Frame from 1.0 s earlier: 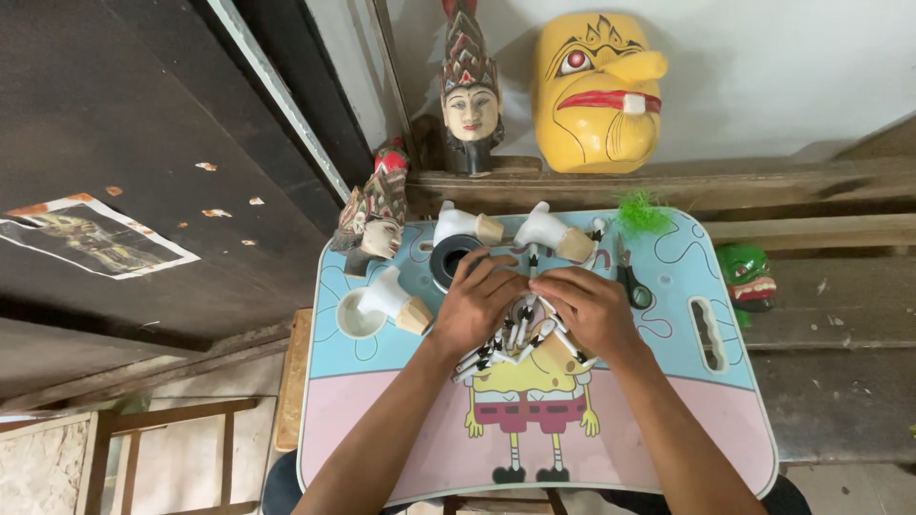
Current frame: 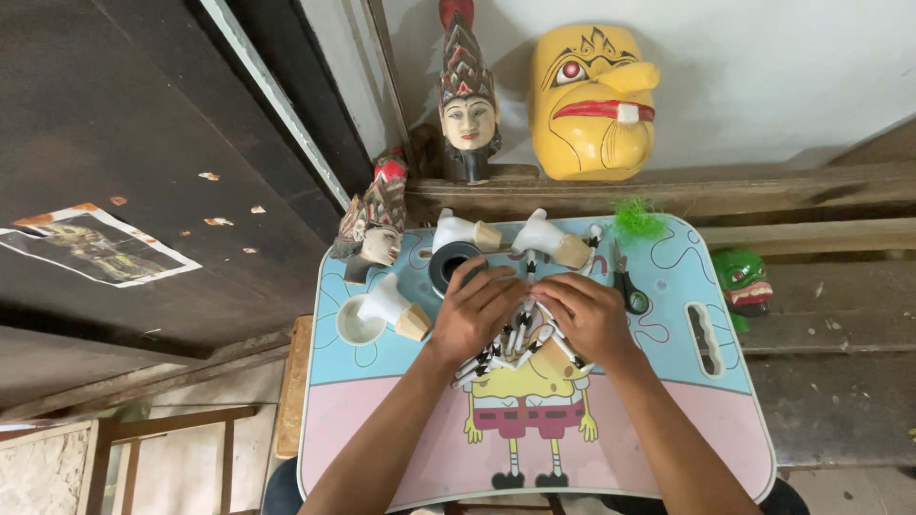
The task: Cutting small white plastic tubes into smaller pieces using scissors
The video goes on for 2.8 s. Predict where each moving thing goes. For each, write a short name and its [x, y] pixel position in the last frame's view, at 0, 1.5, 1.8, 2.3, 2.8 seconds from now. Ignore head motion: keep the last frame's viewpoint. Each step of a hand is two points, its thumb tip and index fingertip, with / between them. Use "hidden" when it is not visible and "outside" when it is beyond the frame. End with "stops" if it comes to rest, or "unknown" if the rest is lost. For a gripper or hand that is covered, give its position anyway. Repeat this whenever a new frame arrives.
right hand: [533, 292]/[530, 289] [533, 291]/[529, 287] [534, 291]/[531, 286] [564, 281]/[556, 281] [617, 287]/[603, 282]

